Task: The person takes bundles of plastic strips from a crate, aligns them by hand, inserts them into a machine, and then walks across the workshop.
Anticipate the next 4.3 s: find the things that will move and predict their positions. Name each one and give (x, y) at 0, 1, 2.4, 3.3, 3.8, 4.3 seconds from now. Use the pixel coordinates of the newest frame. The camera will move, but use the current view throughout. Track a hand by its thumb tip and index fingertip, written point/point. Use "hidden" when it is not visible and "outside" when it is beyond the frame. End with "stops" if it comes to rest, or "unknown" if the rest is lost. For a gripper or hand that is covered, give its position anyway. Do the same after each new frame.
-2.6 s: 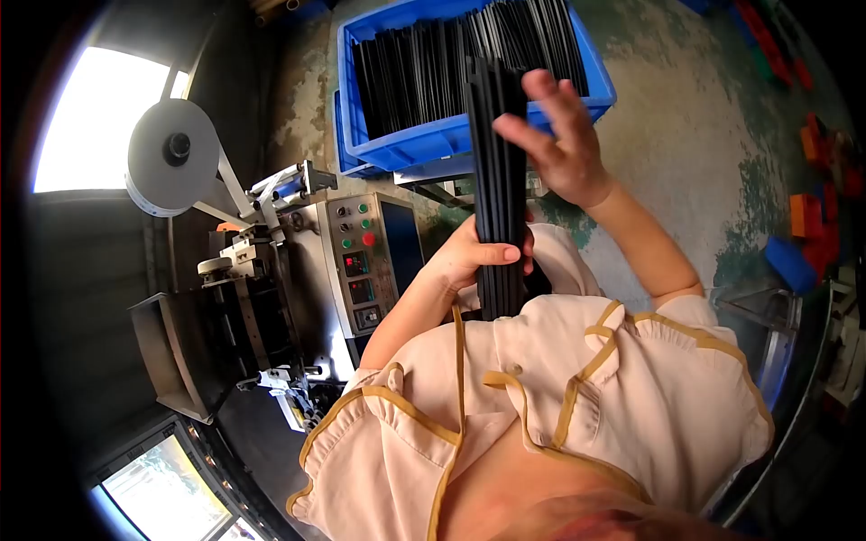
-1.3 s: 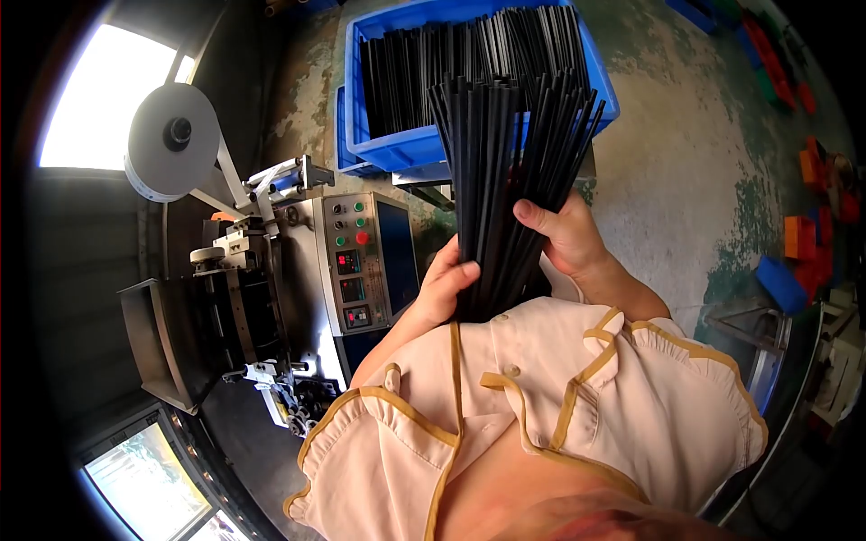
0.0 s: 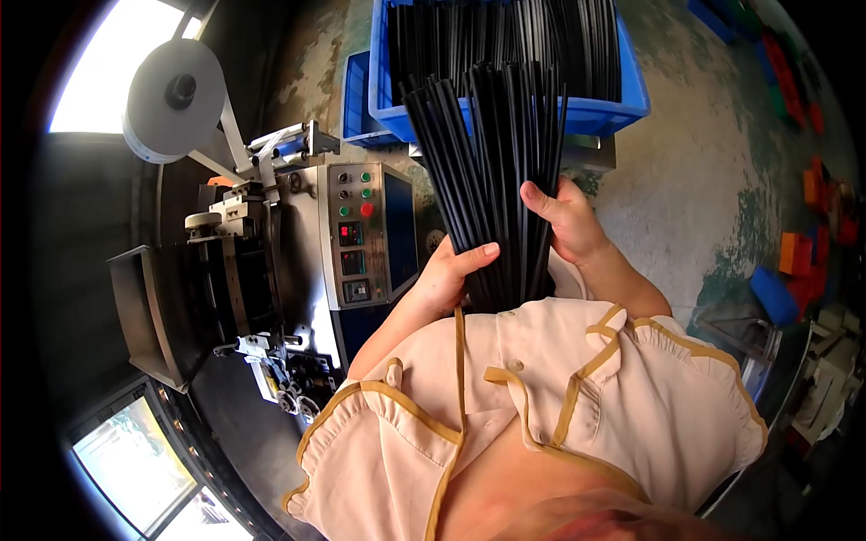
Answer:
bundle of black plastic strips: (498, 183) (348, 292) hidden hidden hidden hidden
bundle of black plastic strips: hidden hidden hidden hidden (597, 48) (666, 67)
left hand: (497, 246)/(507, 224) (291, 283)/(287, 266) (181, 309)/(178, 303) (281, 236)/(278, 228) (354, 217)/(349, 207) (379, 221)/(376, 212)
right hand: (530, 185)/(506, 171) (315, 303)/(315, 300) (492, 105)/(488, 103) (596, 96)/(613, 91) (590, 88)/(603, 87) (648, 101)/(656, 96)

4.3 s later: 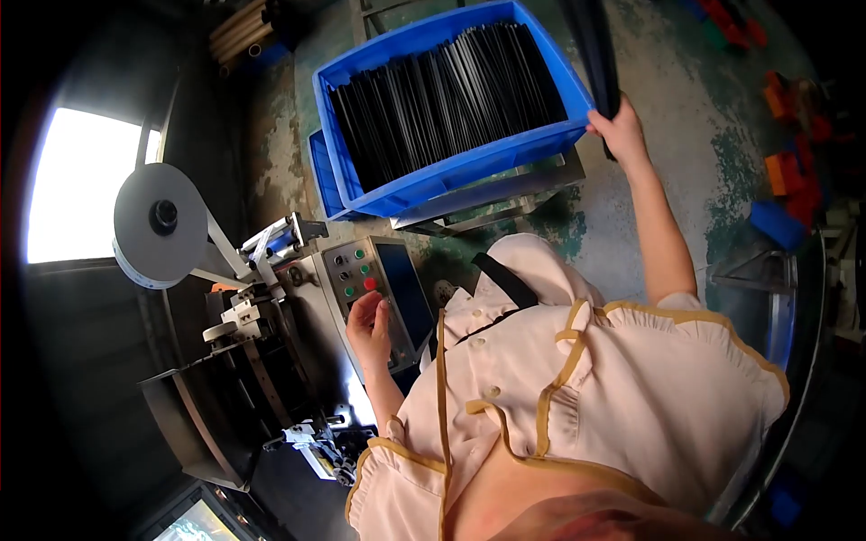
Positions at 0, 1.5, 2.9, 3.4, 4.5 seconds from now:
bundle of black plastic strips: (598, 68) (452, 227) (424, 257) (417, 239) (450, 222)
left hand: (383, 303)/(378, 295) (423, 185)/(457, 165) (336, 279)/(373, 231) (427, 282)/(434, 206) (474, 259)/(473, 244)
right hand: (592, 109)/(598, 100) (460, 271)/(447, 250) (483, 308)/(462, 291) (453, 345)/(446, 326) (441, 232)/(433, 229)

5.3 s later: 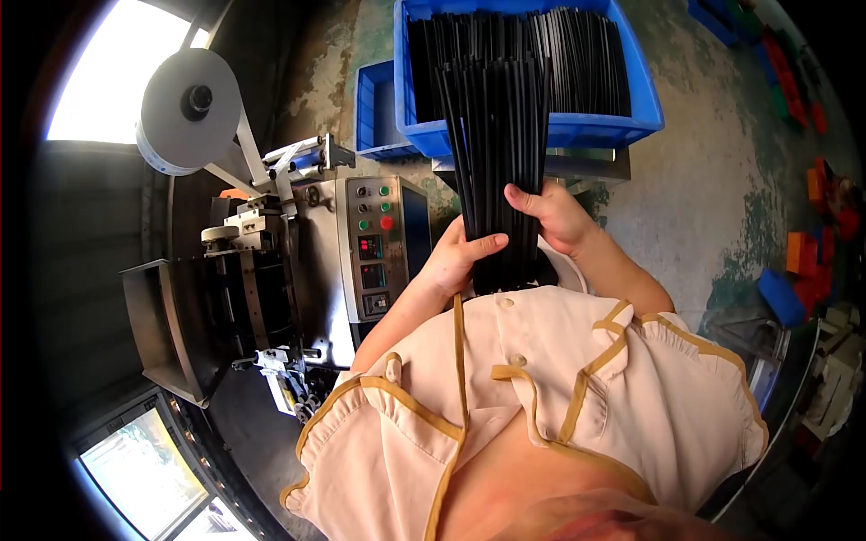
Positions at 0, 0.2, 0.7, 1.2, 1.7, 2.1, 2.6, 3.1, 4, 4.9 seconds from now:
bundle of black plastic strips: (498, 173) (490, 179) (495, 181) (502, 176) (493, 180) (502, 181) (501, 186) (501, 185) (518, 187) (511, 183)
left hand: (508, 238)/(509, 208) (508, 244)/(506, 211) (512, 236)/(505, 209) (519, 233)/(507, 202) (520, 229)/(509, 205) (526, 236)/(510, 216) (528, 239)/(512, 220) (529, 237)/(513, 218) (527, 245)/(517, 219) (499, 252)/(506, 221)
right hand: (510, 185)/(491, 181) (507, 197)/(486, 197) (511, 192)/(502, 182) (516, 192)/(511, 182) (543, 167)/(532, 169) (536, 155)/(522, 148) (557, 160)/(544, 158) (550, 175)/(556, 157) (547, 187)/(522, 182) (539, 206)/(525, 191)

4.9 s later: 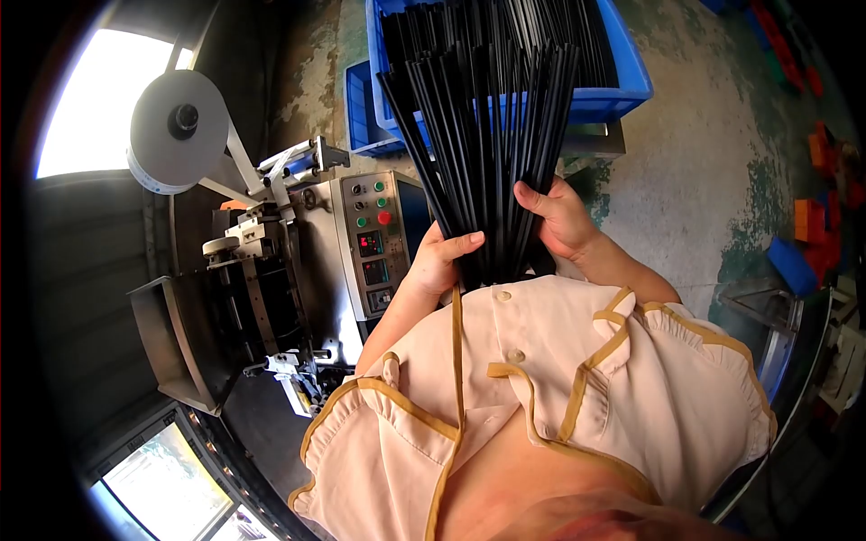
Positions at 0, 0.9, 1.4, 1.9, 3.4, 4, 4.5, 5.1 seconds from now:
bundle of black plastic strips: (490, 165) (483, 175) (426, 197) (294, 281) hidden hidden hidden hidden
bundle of black plastic strips: hidden hidden hidden hidden hidden (475, 40) (550, 120) (530, 192)
left hand: (483, 237)/(490, 204) (510, 255)/(515, 237) (324, 199)/(288, 152) (262, 300)/(253, 289) (220, 351)/(217, 332) (153, 362)/(147, 352) (338, 243)/(337, 231) (523, 138)/(547, 102)
right hand: (520, 186)/(505, 172) (471, 224)/(451, 191) (425, 244)/(412, 225) (403, 175)/(390, 177) (449, 97)/(497, 79) (476, 64)/(480, 69) (533, 185)/(530, 166) (535, 269)/(514, 212)

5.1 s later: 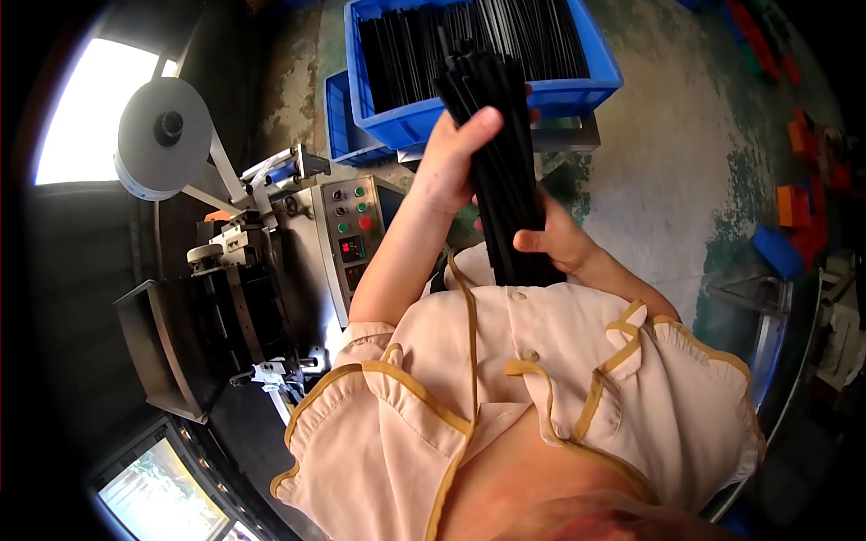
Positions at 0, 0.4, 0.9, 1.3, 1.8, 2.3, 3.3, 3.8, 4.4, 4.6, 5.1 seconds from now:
bundle of black plastic strips: (503, 169) (504, 144) (486, 157) (469, 163) (460, 168) (459, 165) (474, 71) (477, 145) (475, 130) (478, 127) (470, 139)
left hand: (491, 112)/(516, 85) (514, 100)/(510, 82) (430, 158)/(462, 140) (397, 172)/(431, 151) (396, 196)/(424, 155) (380, 209)/(401, 152) (377, 121)/(435, 122) (480, 211)/(509, 177) (484, 184)/(495, 171) (474, 180)/(483, 167) (470, 197)/(473, 171)
right hand: (513, 246)/(490, 195) (489, 197)/(492, 149) (511, 198)/(500, 171) (512, 205)/(499, 173) (510, 214)/(492, 182) (524, 215)/(501, 180) (468, 160)/(469, 119) (526, 63)/(526, 33) (479, 108)/(475, 93) (485, 106)/(482, 87) (500, 123)/(490, 108)

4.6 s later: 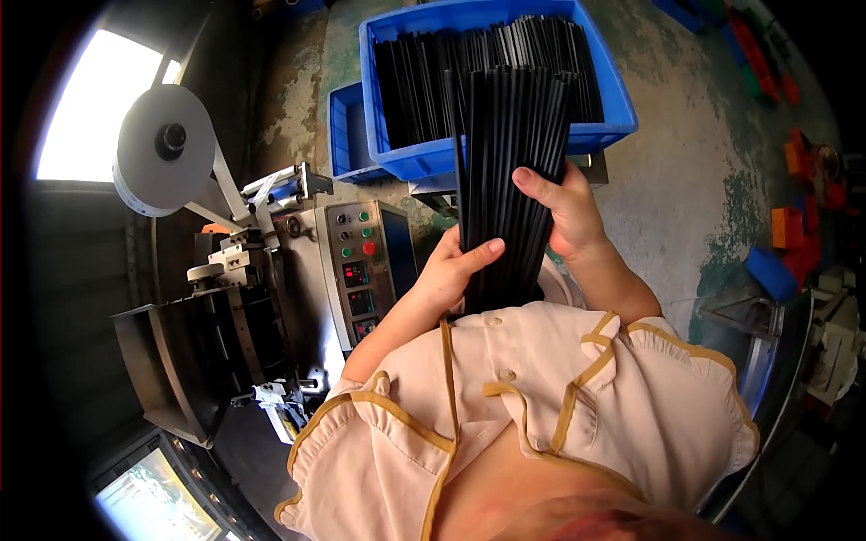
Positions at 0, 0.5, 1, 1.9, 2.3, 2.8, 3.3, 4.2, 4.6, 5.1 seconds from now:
bundle of black plastic strips: (509, 187) (499, 197) (511, 206) (506, 199) (508, 199) (508, 194) (393, 267) (151, 375) (182, 338) hidden
left hand: (501, 240)/(508, 223) (496, 257)/(497, 226) (480, 285)/(497, 239) (468, 287)/(495, 240) (481, 280)/(496, 240) (522, 264)/(519, 251) (370, 245)/(414, 228) (161, 409)/(153, 404) (198, 380)/(183, 364) (203, 366)/(207, 366)
right hand: (521, 172)/(514, 145) (532, 187)/(519, 165) (567, 216)/(543, 185) (572, 202)/(551, 176) (574, 202)/(551, 172) (502, 225)/(474, 194) (401, 305)/(376, 283) (385, 184)/(380, 180) (435, 101)/(436, 92) (485, 101)/(492, 92)

